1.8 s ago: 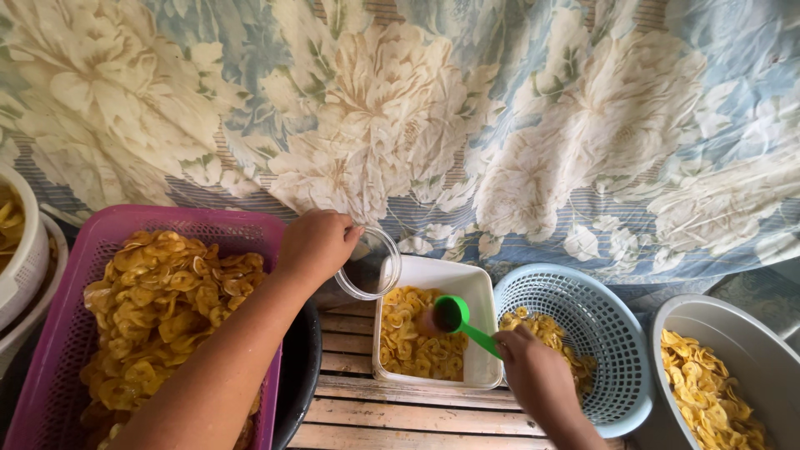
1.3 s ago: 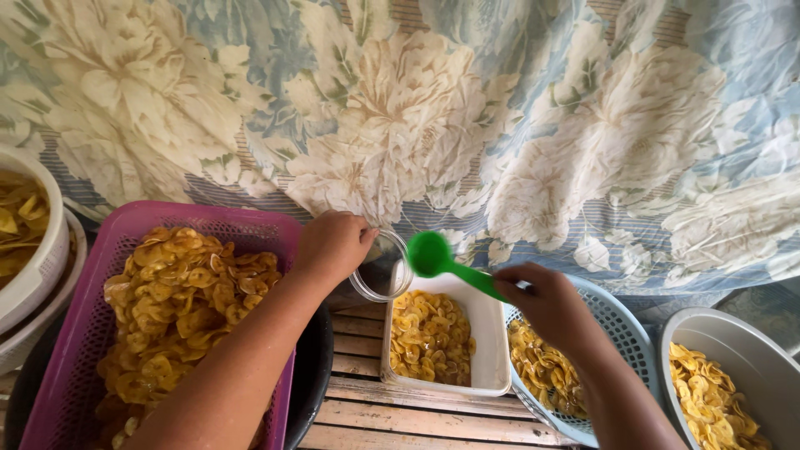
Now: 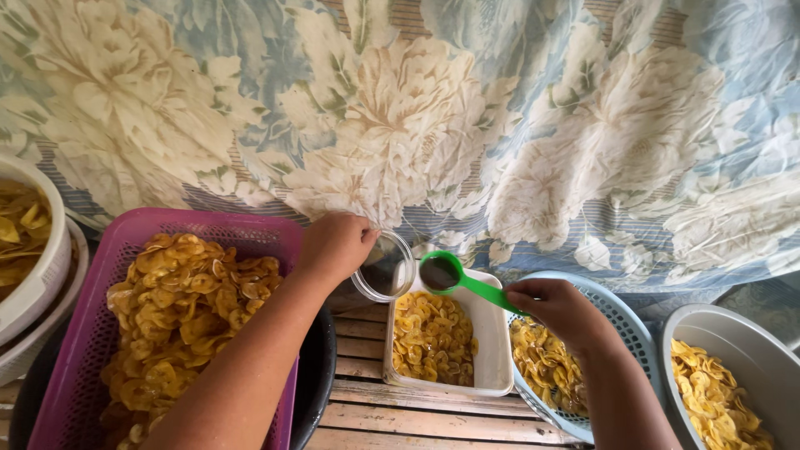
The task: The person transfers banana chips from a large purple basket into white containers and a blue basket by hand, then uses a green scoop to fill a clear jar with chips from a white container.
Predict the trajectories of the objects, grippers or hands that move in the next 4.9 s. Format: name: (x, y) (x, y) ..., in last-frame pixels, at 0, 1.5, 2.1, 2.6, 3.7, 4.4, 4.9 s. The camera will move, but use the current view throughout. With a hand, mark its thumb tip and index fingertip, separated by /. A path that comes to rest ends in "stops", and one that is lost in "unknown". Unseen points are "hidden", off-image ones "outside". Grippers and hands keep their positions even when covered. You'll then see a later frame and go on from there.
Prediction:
green plastic scoop: (460, 280) (406, 269) (460, 300) (365, 253) hidden hidden hidden
clear jar of dark syrup: (376, 273) (364, 271) (358, 263) (348, 269) stops
white square tub of banana chips: (448, 331) (448, 331) (448, 331) (448, 331) (448, 322) (440, 317) (441, 322)
left hand: (378, 230)/(365, 236) (373, 230)/(359, 238) (358, 223)/(344, 230) (317, 230)/(318, 233) (394, 325)/(392, 311) (383, 324)/(391, 315) (386, 327)/(389, 318)
right hand: (508, 295)/(503, 290) (455, 269)/(456, 268) (484, 317)/(479, 305) (411, 244)/(410, 228) (507, 345)/(515, 312) (502, 355)/(504, 317) (502, 364)/(504, 325)

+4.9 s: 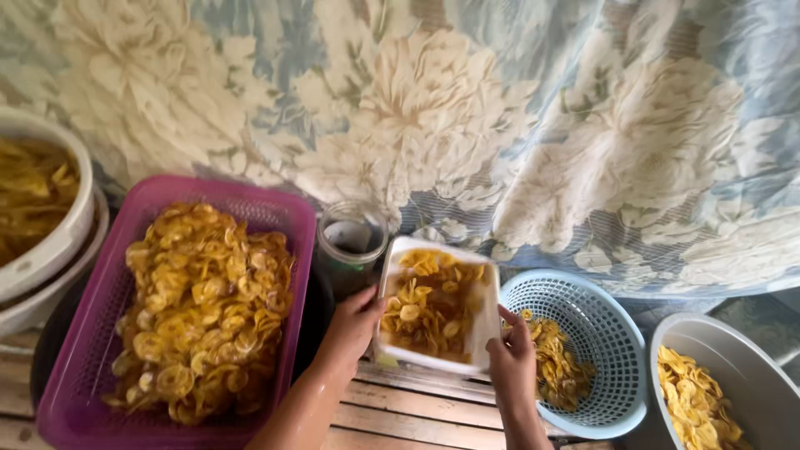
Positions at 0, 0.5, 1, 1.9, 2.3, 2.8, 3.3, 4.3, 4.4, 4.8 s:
white square tub of banana chips: (438, 306) (440, 308) (437, 306) (451, 301) (439, 312) (440, 308) (438, 305) (446, 298) (455, 294) (450, 300)
left hand: (384, 307)/(389, 299) (384, 304)/(387, 292) (382, 305)/(383, 293) (383, 302)/(384, 285) (381, 309)/(386, 299) (382, 308)/(388, 298) (382, 306)/(391, 297) (382, 304)/(380, 291) (387, 297)/(381, 280) (386, 306)/(385, 290)
right hand: (493, 351)/(500, 315) (498, 347)/(502, 313) (493, 349)/(500, 316) (503, 346)/(521, 313) (497, 349)/(503, 319) (499, 348)/(503, 317) (496, 342)/(500, 309) (504, 341)/(515, 307) (505, 339)/(527, 306) (507, 339)/(517, 306)

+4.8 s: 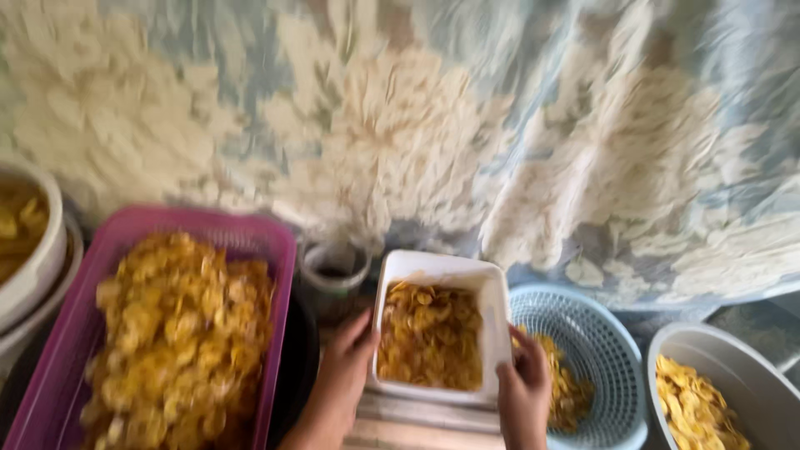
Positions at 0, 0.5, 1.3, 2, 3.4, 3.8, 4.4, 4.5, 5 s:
white square tub of banana chips: (441, 326) (442, 324) (447, 326) (447, 330) (444, 322) (441, 323) (453, 316) (458, 311) (454, 306)
left hand: (376, 334)/(375, 316) (377, 327)/(375, 312) (380, 326)/(378, 305) (378, 333)/(375, 313) (379, 326)/(381, 309) (381, 324)/(381, 305) (385, 319)/(382, 299) (385, 313)/(385, 295) (382, 308)/(380, 292)
right hand: (501, 364)/(510, 329) (502, 365)/(512, 328) (503, 372)/(522, 336) (505, 370)/(524, 335) (506, 366)/(513, 329) (505, 365)/(511, 326) (512, 362)/(519, 328) (514, 362)/(544, 330) (510, 355)/(534, 322)

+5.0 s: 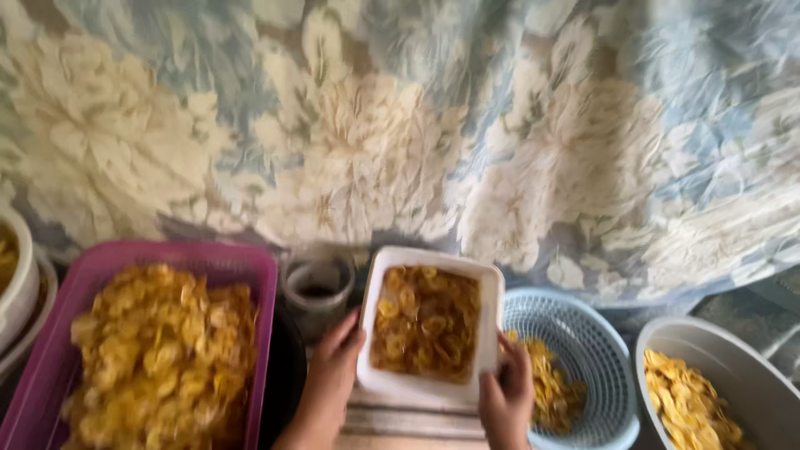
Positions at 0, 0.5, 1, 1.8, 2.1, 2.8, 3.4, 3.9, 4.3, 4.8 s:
white square tub of banana chips: (430, 325) (431, 337) (429, 342) (420, 347) (422, 349) (419, 343) stops
left hand: (360, 332)/(360, 317) (362, 341)/(363, 323) (358, 351)/(361, 333) (357, 354)/(358, 341) (361, 354)/(370, 345) (358, 346)/(363, 332) (358, 344)/(360, 329) (350, 349)/(352, 339) (353, 346)/(358, 336) (358, 347)/(365, 332)
right hand: (486, 369)/(506, 335) (487, 386)/(503, 348) (485, 386)/(500, 347) (483, 386)/(485, 353) (486, 383)/(486, 353) (480, 389)/(484, 352) (485, 378)/(490, 341) (485, 372)/(490, 335) (478, 379)/(479, 345) (480, 384)/(483, 347)

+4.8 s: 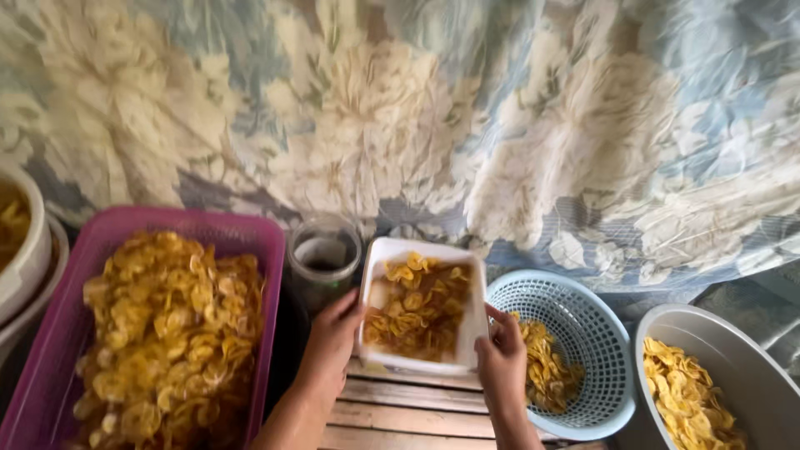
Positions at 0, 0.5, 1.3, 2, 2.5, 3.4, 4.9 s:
left hand: (362, 311)/(369, 298) (365, 311)/(366, 300) (367, 306)/(371, 294) (361, 315)/(365, 303) (363, 302)/(371, 294) (362, 307)/(361, 290) (360, 298)/(358, 282)

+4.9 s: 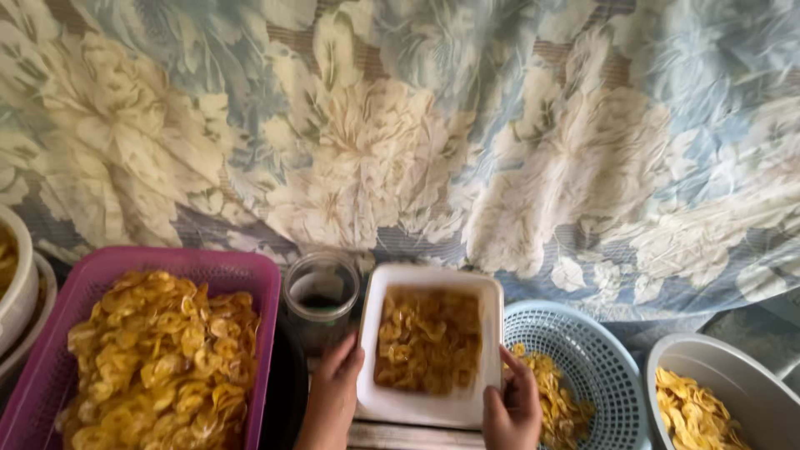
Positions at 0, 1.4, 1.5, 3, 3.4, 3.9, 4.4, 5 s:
left hand: (362, 334)/(360, 317) (363, 351)/(367, 340) (365, 351)/(362, 330) (365, 340)/(361, 326) (364, 344)/(369, 334) (362, 354)/(363, 343) (364, 346)/(369, 335) (362, 346)/(363, 329)
right hand: (491, 384)/(504, 345) (484, 389)/(487, 355) (491, 384)/(501, 346) (490, 375)/(500, 336) (485, 383)/(487, 349) (484, 379)/(485, 349) (486, 382)/(488, 351) (488, 379)/(500, 341)

